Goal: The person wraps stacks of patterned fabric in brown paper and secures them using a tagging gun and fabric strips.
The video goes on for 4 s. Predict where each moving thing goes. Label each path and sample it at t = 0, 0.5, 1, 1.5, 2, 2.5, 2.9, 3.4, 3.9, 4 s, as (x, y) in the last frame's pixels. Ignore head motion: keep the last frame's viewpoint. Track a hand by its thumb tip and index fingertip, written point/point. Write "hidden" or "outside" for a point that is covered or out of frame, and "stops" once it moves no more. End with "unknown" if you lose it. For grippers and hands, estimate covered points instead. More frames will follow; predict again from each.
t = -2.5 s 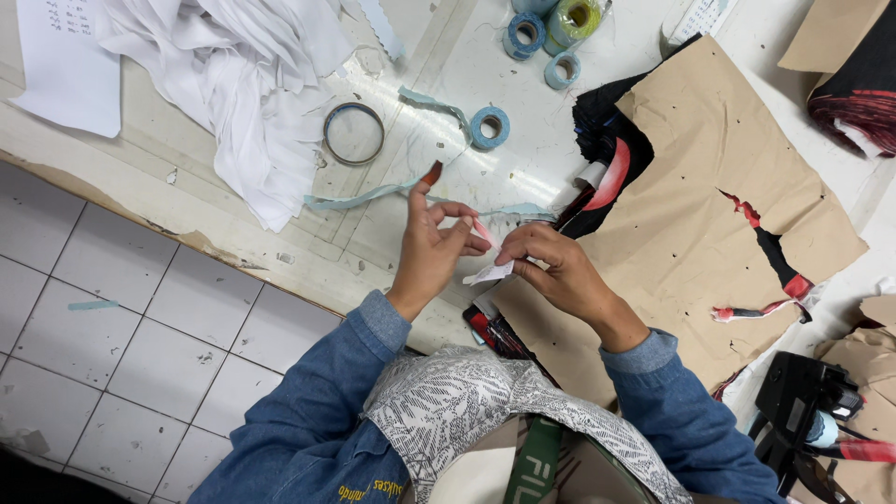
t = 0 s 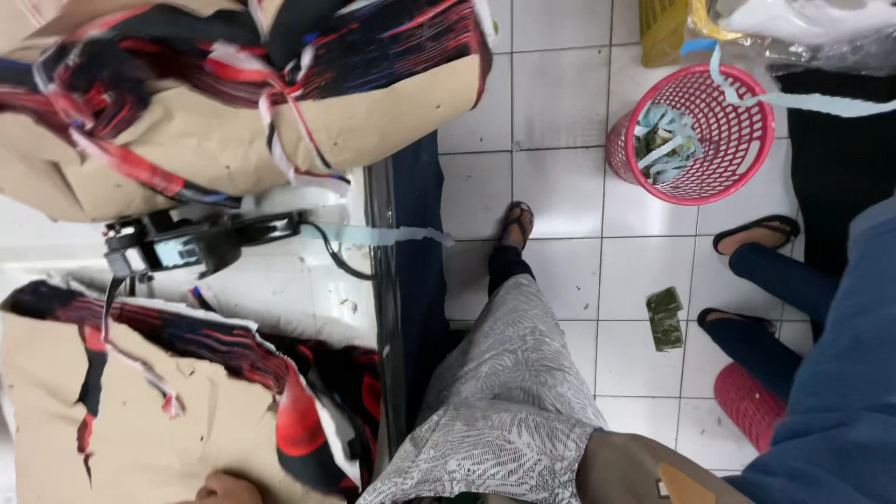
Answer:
pink plastic basket: (693, 133) (695, 132) (611, 159) (466, 231) (427, 286) stops
patterned fabric stack with brown paper: (182, 406) (182, 406) (182, 406) (182, 406) (182, 406) (215, 424) (253, 379) (232, 383) (165, 498) outside
red, black and blue fabric strip: (144, 371) (144, 371) (144, 371) (144, 371) (150, 287) (191, 194) stops

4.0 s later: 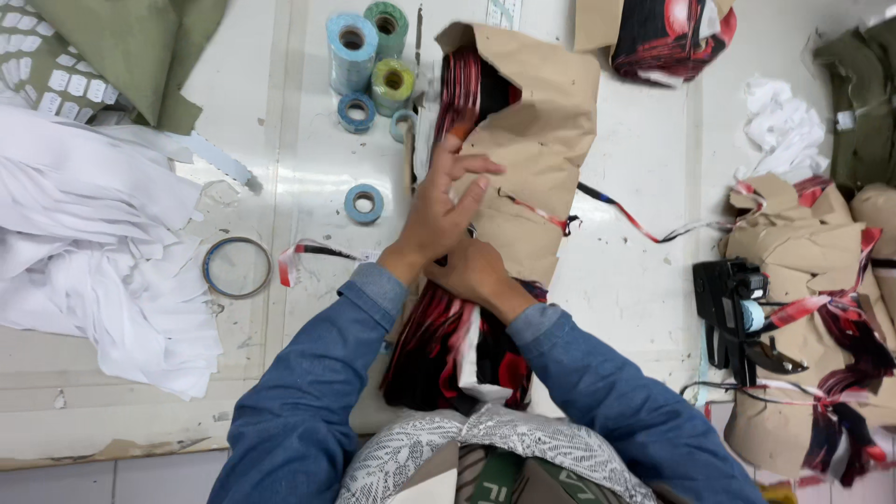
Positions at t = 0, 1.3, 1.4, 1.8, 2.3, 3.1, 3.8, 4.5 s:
fabric strip with white tag: (333, 253) (346, 301) (360, 297) (508, 287) (463, 290) (495, 310) (499, 291) (541, 295)
left hand: (475, 190)/(450, 131) (304, 318)/(296, 257) (342, 319)/(342, 250) (534, 322)/(535, 247) (517, 310)/(514, 278) (514, 309)/(516, 308) (492, 251)/(502, 282) (529, 314)/(544, 285)
right hand: (423, 277)/(447, 239) (645, 351)/(639, 334) (625, 345)/(620, 336) (566, 282)/(538, 307) (542, 298)/(517, 318) (520, 306)/(508, 297) (576, 279)/(568, 312) (536, 295)/(536, 332)

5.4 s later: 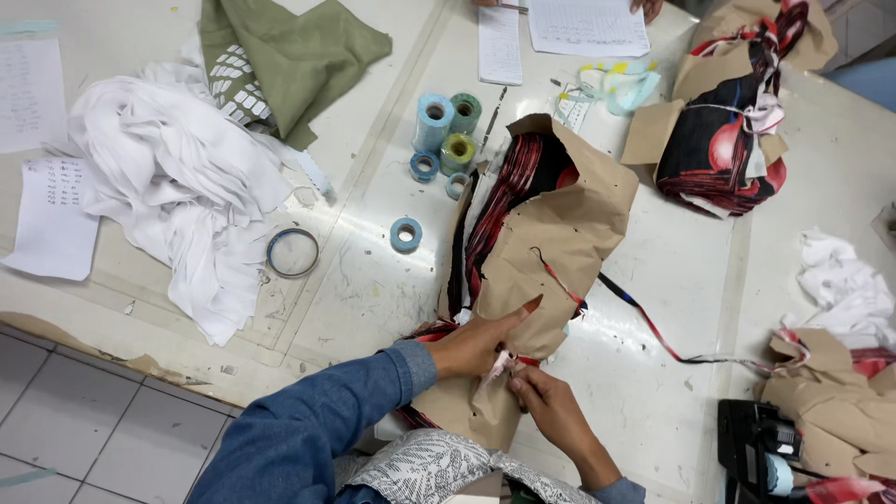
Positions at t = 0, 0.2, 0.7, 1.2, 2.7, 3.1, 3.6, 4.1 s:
patterned fabric stack with brown paper: (518, 280) (518, 280) (518, 280) (538, 284) (616, 296) (601, 316) (611, 320) (617, 323)
fabric strip with white tag: (504, 364) (511, 374) (511, 367) (553, 367) stops
red, black and blue fabric strip: (665, 344) (665, 344) (665, 344) (665, 344) (665, 344) (665, 344) (705, 335) (711, 337)
left hand: (493, 359)/(533, 316) (523, 349)/(556, 340) (506, 394)/(547, 324) (532, 293)/(512, 230) (600, 236)/(613, 196) (565, 217)/(589, 176) (599, 237)/(581, 189) (620, 241)/(613, 215)
right hand: (519, 385)/(520, 401) (534, 352)/(526, 358) (528, 345)/(534, 346) (587, 289)/(595, 293) (689, 286)/(666, 282) (650, 364)/(659, 347) (660, 366)/(673, 362) (657, 367)/(656, 364)

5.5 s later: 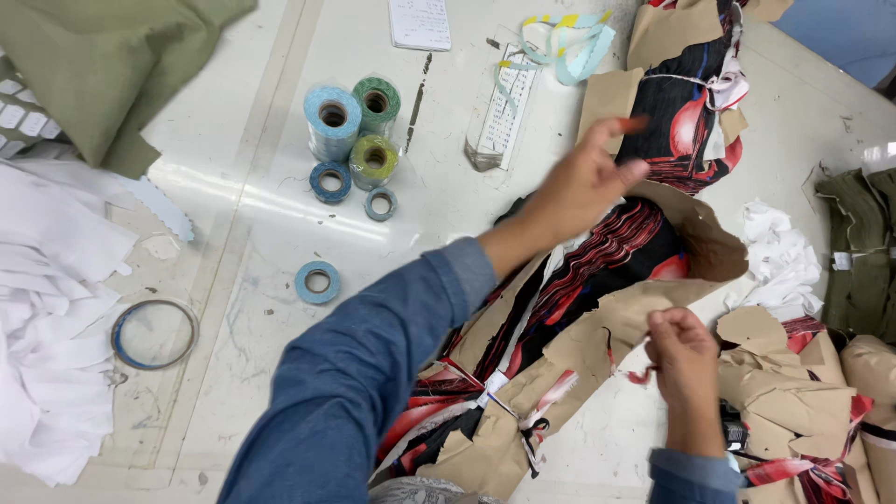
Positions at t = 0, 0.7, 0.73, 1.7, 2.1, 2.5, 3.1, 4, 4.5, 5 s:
red, black and blue fabric strip: (637, 357) (635, 349) (636, 351) (621, 325) (622, 324) (590, 329) (594, 324) (604, 353) (582, 347) (574, 349)
left hand: (642, 181)/(633, 142) (626, 360)/(648, 309) (630, 353)/(649, 306) (627, 340)/(639, 343) (631, 322)/(632, 327) (572, 246)/(549, 279) (627, 252)/(608, 299) (613, 360)/(646, 341) (599, 351)/(651, 324) (624, 346)/(668, 351)
right hand: (651, 322)/(653, 330) (664, 333)/(637, 359) (664, 335)/(633, 360) (623, 331)/(619, 325) (637, 326)/(626, 314) (629, 355)/(627, 364) (619, 345)/(601, 369) (632, 367)/(607, 372) (604, 354)/(591, 355) (600, 334)/(598, 337)

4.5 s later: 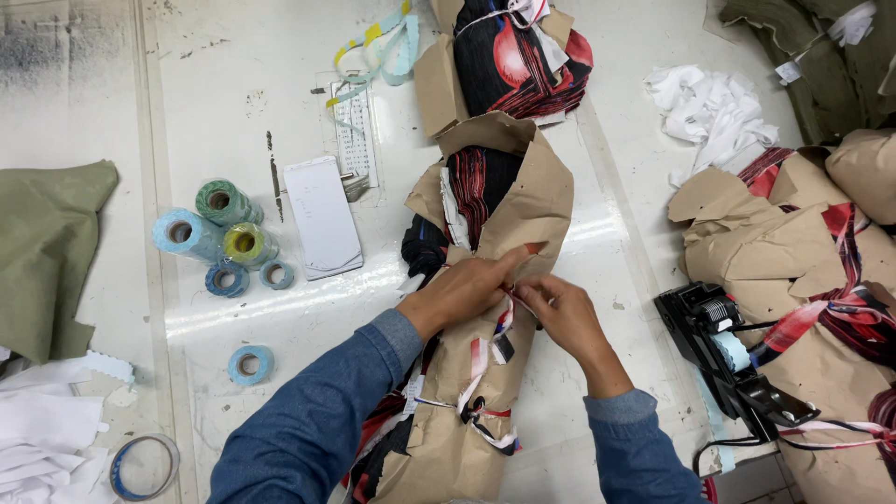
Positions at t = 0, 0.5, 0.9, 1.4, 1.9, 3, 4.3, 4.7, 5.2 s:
patterned fabric stack with brown paper: (469, 308) (469, 308) (469, 308) (530, 298) (599, 45) hidden (635, 132) stops
red, black and blue fabric strip: (504, 301) (503, 305) (500, 283) outside stops
small white notepad: (323, 217) (323, 217) (323, 217) (323, 217) (323, 217) (296, 222) (101, 307) stops
black tagging gun: (725, 360) (725, 360) (725, 360) (725, 360) (725, 360) (725, 360) (725, 360) (695, 339) (446, 394)
left hand: (500, 299)/(531, 251) (513, 285)/(546, 269) (438, 306)/(362, 243) (544, 330)/(459, 247) (537, 113)/(469, 68) outside (277, 501)/(234, 478) (535, 451)/(520, 406) (426, 490)/(340, 471)
right hand: (522, 298)/(516, 304) (520, 280)/(523, 283) (534, 311)/(556, 293) (586, 329)/(574, 300) (663, 0)/(663, 10) (325, 185)/(339, 169) (596, 429)/(595, 410) (711, 416)/(722, 397) (477, 482)/(487, 440)

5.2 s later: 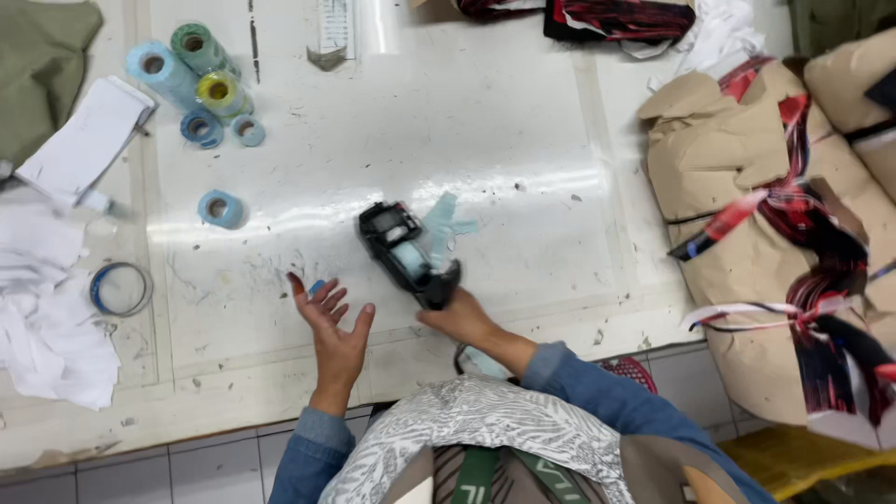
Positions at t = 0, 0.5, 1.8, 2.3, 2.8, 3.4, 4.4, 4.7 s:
black tagging gun: (406, 256) (294, 236) (277, 231) stops
rolled fabric bundle in brown paper: (763, 245) (763, 245) (602, 237) (467, 191) stops
wide red and black fabric strip: (742, 210) (742, 210) (742, 210) (742, 210) (458, 94) (369, 28) (330, 97) (330, 97)
white, red and black fabric strip: (791, 315) (791, 315) (791, 315) (791, 315) (791, 315) (791, 315) (505, 191) (454, 186)
left hand: (372, 314)/(294, 286) (353, 257)/(245, 237) (600, 238)/(520, 220) (437, 156)/(384, 123) (449, 110)/(436, 63) (347, 1)/outside (497, 183)/(503, 143) (339, 143)/(286, 120)
right hand: (422, 321)/(439, 297) (337, 320)/(340, 281) (629, 279)/(642, 266) (512, 136)/(530, 126) (491, 85)/(498, 98) (689, 44)/(667, 50) (584, 167)/(577, 159) (560, 184)/(550, 180)

